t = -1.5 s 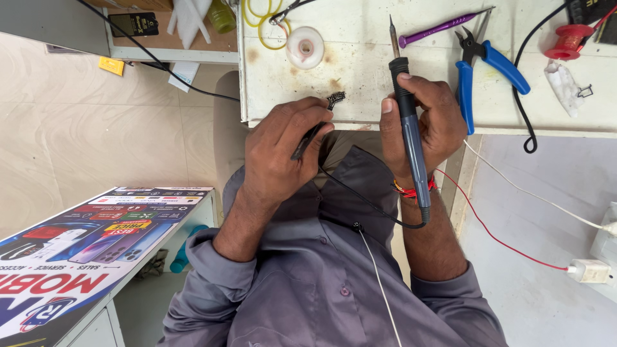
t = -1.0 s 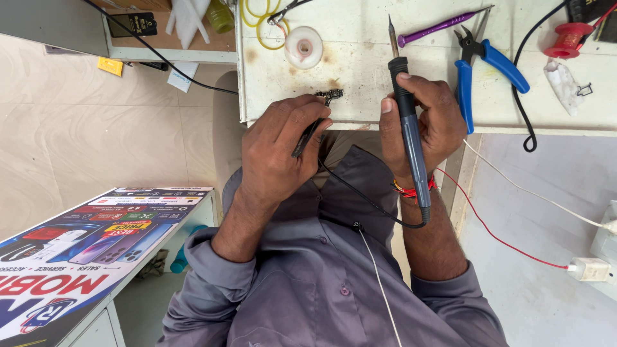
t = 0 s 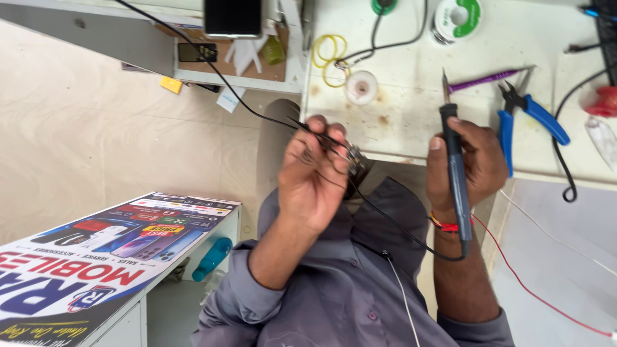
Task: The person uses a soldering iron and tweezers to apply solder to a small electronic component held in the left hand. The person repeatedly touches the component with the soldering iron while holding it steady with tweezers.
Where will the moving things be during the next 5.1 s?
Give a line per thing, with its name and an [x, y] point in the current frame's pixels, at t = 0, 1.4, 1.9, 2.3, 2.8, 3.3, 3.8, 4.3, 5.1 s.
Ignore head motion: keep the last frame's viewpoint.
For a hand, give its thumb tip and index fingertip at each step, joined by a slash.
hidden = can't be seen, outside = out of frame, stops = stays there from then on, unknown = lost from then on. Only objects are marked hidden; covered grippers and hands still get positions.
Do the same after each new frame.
blue-grey soldering iron: [455, 164] [457, 167] [473, 167] [484, 174] [478, 173] [460, 201] [465, 198] [460, 198] [466, 201]
black tweezers: [320, 138] [343, 144] [359, 132] [346, 120] [332, 118] [321, 121] [357, 173] [330, 189] [361, 132]
small black circuit board: [356, 160] [382, 178] [412, 152] [407, 131] [376, 127] [374, 129] [378, 128] [369, 143] [380, 145]
left hand: [308, 137]/[319, 128] [332, 146]/[344, 143] [359, 134]/[367, 126] [370, 124]/[368, 116] [355, 122]/[349, 115] [350, 123]/[342, 117] [364, 167]/[368, 161] [348, 179]/[340, 174] [363, 139]/[369, 131]
right hand: [438, 136]/[454, 124] [439, 136]/[455, 127] [455, 139]/[475, 131] [472, 153]/[491, 144] [462, 149]/[482, 140] [436, 171]/[449, 157] [444, 173]/[459, 158] [438, 178]/[451, 163] [444, 176]/[460, 161]

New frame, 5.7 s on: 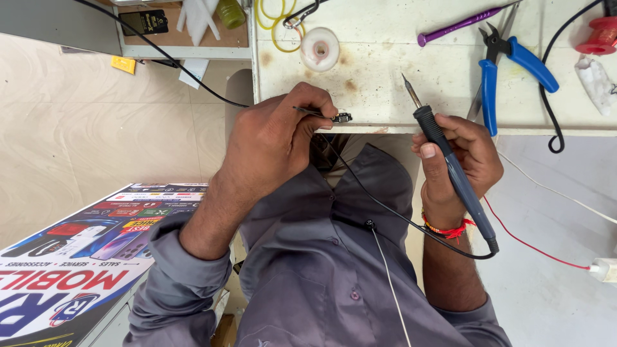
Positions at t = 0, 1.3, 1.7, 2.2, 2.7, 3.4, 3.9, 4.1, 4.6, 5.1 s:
blue-grey soldering iron: [450, 162] [429, 170] [437, 169] [441, 170] [439, 165] [437, 164] [429, 164] [428, 164] [440, 153] [448, 87]
black tweezers: [313, 113] [306, 116] [309, 106] [313, 93] [305, 98] [315, 99] [324, 96] [317, 96] [298, 117] [295, 117]
small black circuit board: [342, 118] [347, 98] [337, 110] [348, 103] [340, 105] [344, 105] [331, 110] [327, 109] [332, 99] [331, 101]
left hand: [319, 113]/[326, 105] [317, 110]/[324, 106] [314, 132]/[340, 105] [297, 104]/[329, 97] [321, 103]/[321, 96] [322, 104]/[329, 95] [327, 103]/[336, 92] [324, 102]/[331, 93] [314, 115]/[319, 106] [315, 113]/[311, 109]
right hand: [425, 137]/[441, 118] [403, 148]/[417, 126] [412, 147]/[426, 125] [415, 147]/[430, 125] [411, 144]/[427, 123] [410, 142]/[425, 121] [386, 138]/[389, 122] [391, 141]/[394, 122] [410, 124]/[428, 110] [429, 60]/[444, 54]

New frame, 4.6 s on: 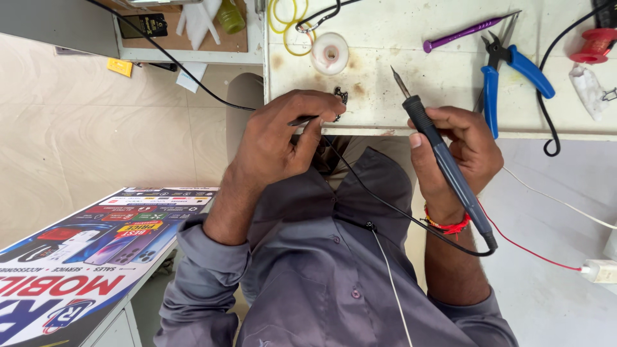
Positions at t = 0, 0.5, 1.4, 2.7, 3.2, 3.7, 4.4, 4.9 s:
blue-grey soldering iron: [444, 156] [453, 92] [453, 87] [408, 182] [438, 173] [471, 155] stops
right hand: [415, 127]/[433, 114] [434, 65]/[449, 60] [430, 53]/[444, 48] [390, 165]/[404, 153] [416, 149]/[440, 137] [410, 126]/[427, 123] stops

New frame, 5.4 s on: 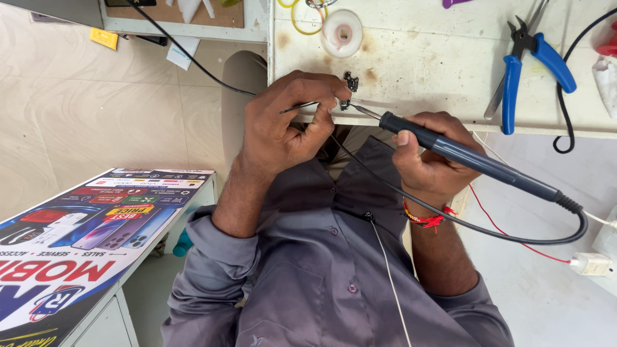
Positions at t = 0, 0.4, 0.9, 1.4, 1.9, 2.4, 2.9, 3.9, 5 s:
blue-grey soldering iron: [465, 155] [463, 154] [462, 149] [461, 150] [462, 150] [463, 150] [463, 149] [505, 106] [483, 74]
right hand: [399, 129]/[413, 125] [395, 128]/[409, 121] [393, 126]/[409, 118] [394, 126]/[409, 118] [393, 126]/[410, 118] [394, 127]/[409, 120] [394, 124]/[410, 118] [467, 69]/[496, 56] [455, 43]/[482, 18]

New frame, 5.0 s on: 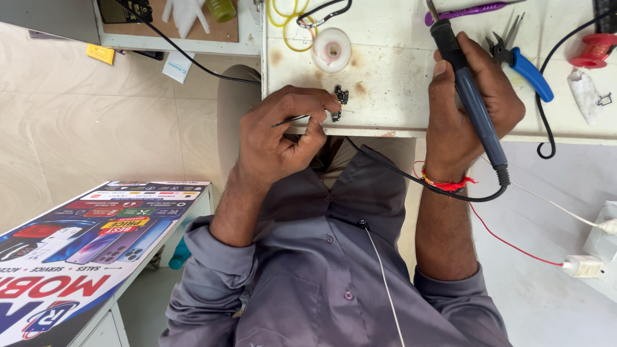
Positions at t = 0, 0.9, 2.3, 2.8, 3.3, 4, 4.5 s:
blue-grey soldering iron: [467, 87] [477, 162] [485, 81] [484, 82] [485, 83] [467, 130] [422, 174]
right hand: [439, 58]/[463, 35] [484, 168]/[458, 136] [458, 50]/[470, 35] [456, 49]/[469, 34] [455, 48]/[469, 32] [444, 111]/[454, 87] [393, 153]/[412, 131]

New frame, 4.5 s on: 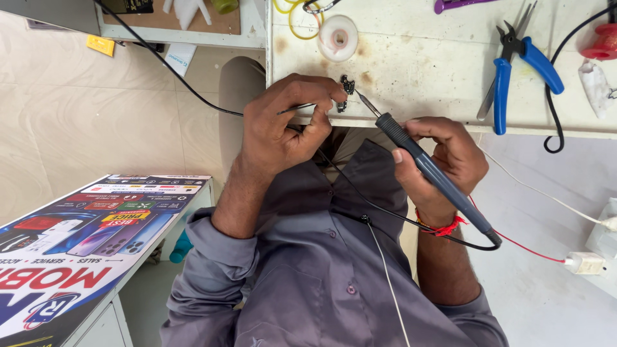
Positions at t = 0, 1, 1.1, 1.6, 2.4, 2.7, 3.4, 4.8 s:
blue-grey soldering iron: [427, 167] [428, 172] [427, 172] [427, 172] [427, 172] [463, 146] [481, 81] [483, 79]
right hand: [398, 146]/[417, 124] [389, 147]/[402, 131] [388, 147]/[401, 131] [389, 148]/[402, 132] [389, 148]/[402, 133] [430, 108]/[445, 103] [458, 40]/[472, 35] [460, 38]/[473, 35]

